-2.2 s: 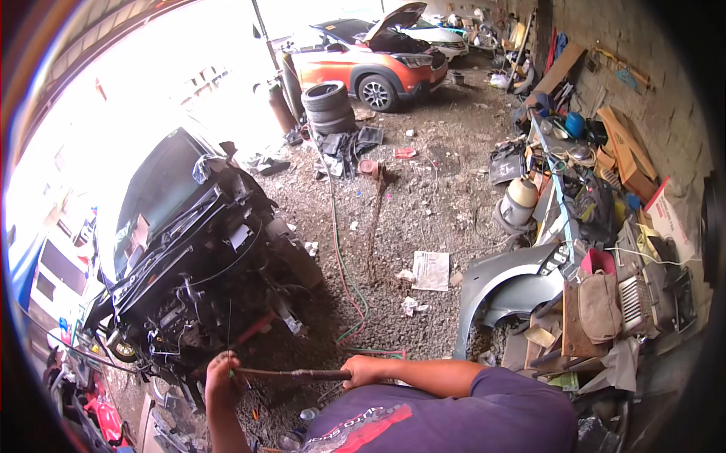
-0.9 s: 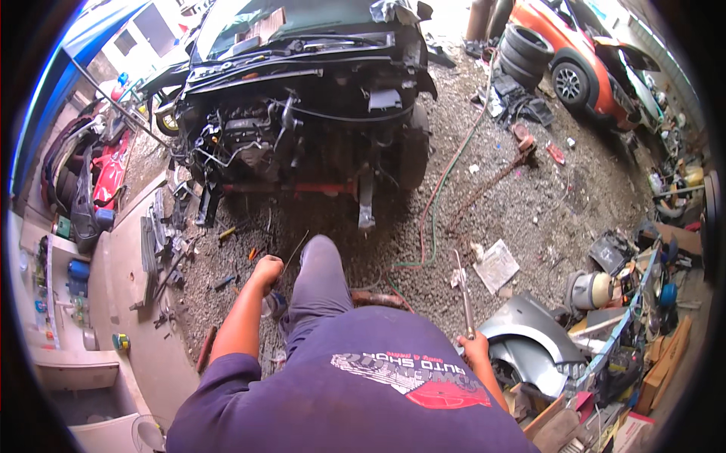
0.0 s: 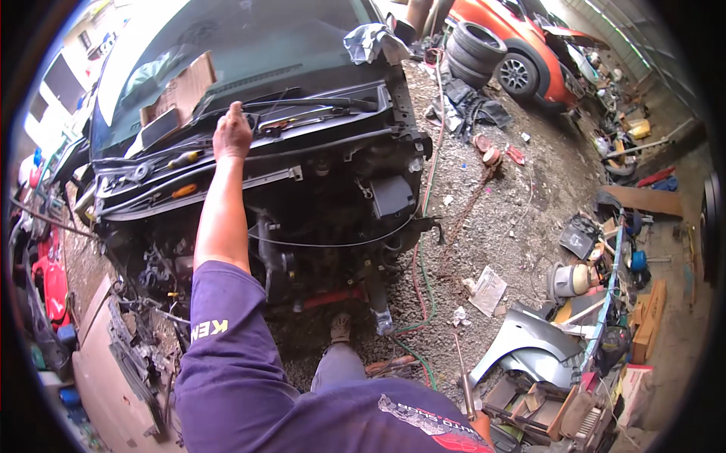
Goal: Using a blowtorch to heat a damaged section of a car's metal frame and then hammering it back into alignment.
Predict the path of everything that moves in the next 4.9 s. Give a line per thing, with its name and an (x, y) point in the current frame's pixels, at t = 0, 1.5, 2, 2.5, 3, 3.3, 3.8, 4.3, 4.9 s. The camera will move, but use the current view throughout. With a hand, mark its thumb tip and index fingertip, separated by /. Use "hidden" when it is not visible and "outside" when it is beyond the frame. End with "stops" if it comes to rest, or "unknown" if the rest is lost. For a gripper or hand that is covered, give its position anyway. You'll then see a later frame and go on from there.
gas blowtorch with hoses: (467, 391) (468, 404) (466, 395) (436, 392) (406, 372) (400, 363) (397, 365) (401, 365) (404, 365)
left hand: (243, 114)/(239, 106) (405, 382)/(397, 372) (333, 428)/(337, 419) (258, 421)/(260, 411) (272, 430)/(276, 423) (263, 444)/(267, 435) (266, 434)/(270, 426) stops
right hand: (464, 419)/(470, 417) (480, 437)/(489, 428) (464, 428)/(466, 412) (434, 417)/(438, 413) (421, 397)/(420, 394) (419, 387)/(419, 384) (408, 387)/(419, 381) (418, 389)/(419, 387) (419, 388)/(419, 385)

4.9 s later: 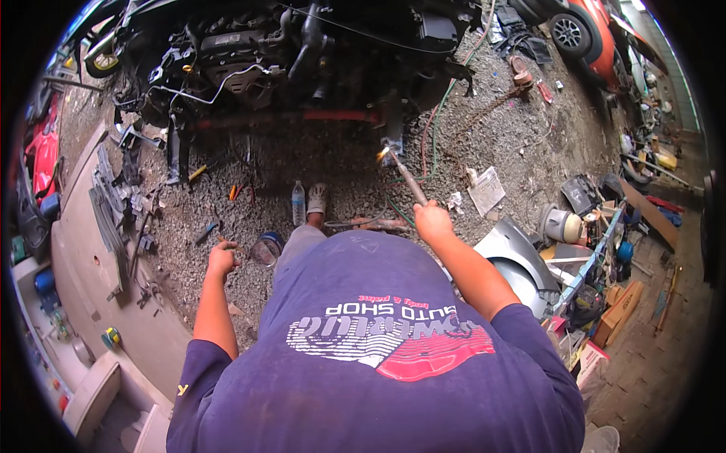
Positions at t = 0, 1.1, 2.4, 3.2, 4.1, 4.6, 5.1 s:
gas blowtorch with hoses: (412, 182) (411, 185) (410, 183) (405, 170) (400, 164) stops
left hand: (232, 253)/(237, 244) (224, 253)/(230, 244) (230, 258)/(236, 248) (243, 268)/(247, 257) stops
right hand: (422, 213)/(422, 213) (416, 214)/(419, 213) (417, 210)/(420, 210) (416, 194)/(428, 195) (411, 183)/(417, 185) (410, 177)/(419, 180) (417, 182)/(419, 180)

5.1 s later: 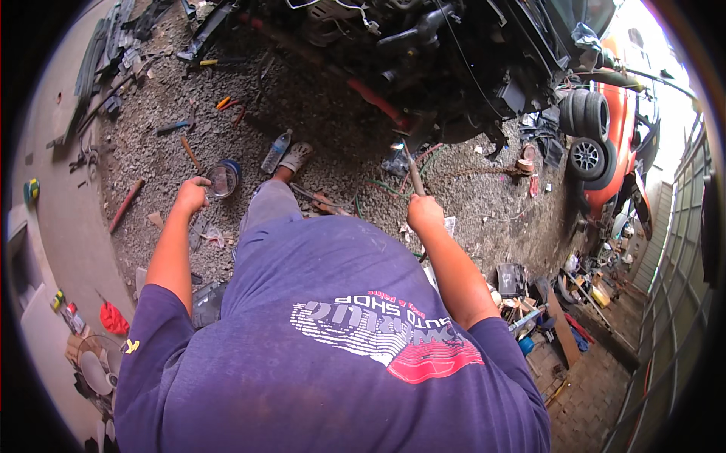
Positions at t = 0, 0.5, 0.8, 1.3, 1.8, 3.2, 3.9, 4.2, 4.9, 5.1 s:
gas blowtorch with hoses: (415, 178) (416, 179) (417, 180) (416, 180) (415, 180) (416, 177) (420, 186) (419, 197) stops
left hand: (202, 192)/(210, 183) (203, 188)/(211, 179) (202, 191)/(211, 183) (202, 192)/(209, 184) (200, 183)/(210, 174) (199, 160)/(210, 153) (208, 229)/(215, 219) (221, 299)/(224, 286) (234, 332)/(234, 323) (237, 342)/(238, 333)
right hand: (417, 206)/(418, 204) (418, 209)/(418, 209) (418, 207)/(419, 207) (415, 206)/(416, 207) (415, 208)/(417, 208) (415, 205)/(417, 205) (419, 216)/(421, 213) (421, 227)/(422, 222) stops

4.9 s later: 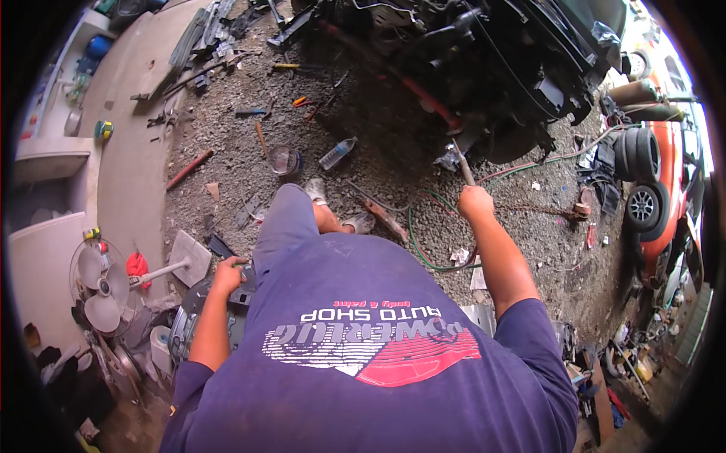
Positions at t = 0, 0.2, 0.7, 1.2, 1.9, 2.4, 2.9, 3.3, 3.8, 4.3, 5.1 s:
gas blowtorch with hoses: (466, 170) (465, 171) (462, 170) (460, 167) (461, 162) (476, 171) (479, 175) (475, 172) (465, 154) (448, 145) (445, 149)
small green lighter: (240, 266) (239, 277) (248, 284) hidden hidden (268, 231) hidden hidden hidden hidden (206, 233)
left hand: (241, 268)/(246, 261) (241, 284)/(245, 277) (249, 288)/(254, 283) (247, 299)/(251, 289) (256, 271)/(261, 267) (275, 239)/(271, 225) (279, 282)/(276, 283) (234, 261)/(231, 258) (200, 250)/(196, 249) (217, 223)/(220, 221) (213, 233)/(215, 233)
right hand: (469, 198)/(470, 197) (467, 199)/(467, 198) (468, 200)/(467, 196) (466, 198)/(467, 194) (471, 195)/(471, 190) (486, 211)/(487, 204) (486, 213)/(488, 206) (482, 210)/(480, 204) (468, 186)/(468, 182) (454, 171)/(455, 171) (447, 172)/(452, 171)

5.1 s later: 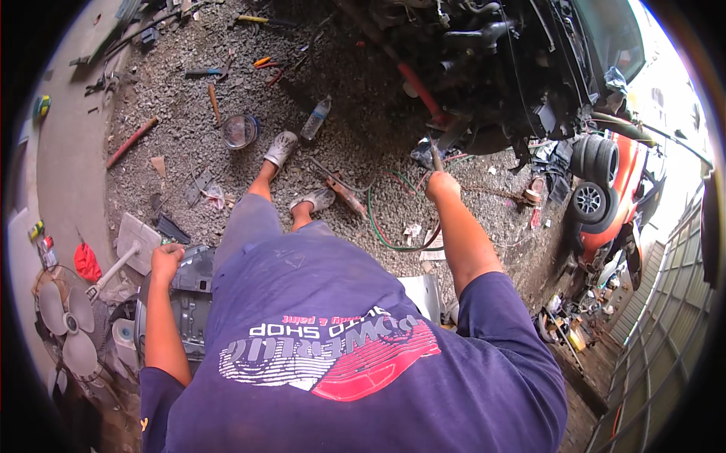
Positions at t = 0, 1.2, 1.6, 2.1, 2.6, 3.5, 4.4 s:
gas blowtorch with hoses: (437, 160) (447, 172) (446, 173) (446, 174) (447, 171) (448, 170) (443, 164)
right hand: (436, 185)/(439, 183) (446, 203)/(448, 200) (446, 205)/(448, 200) (446, 205)/(447, 201) (448, 201)/(448, 198) (449, 202)/(449, 198) (440, 187)/(443, 189)

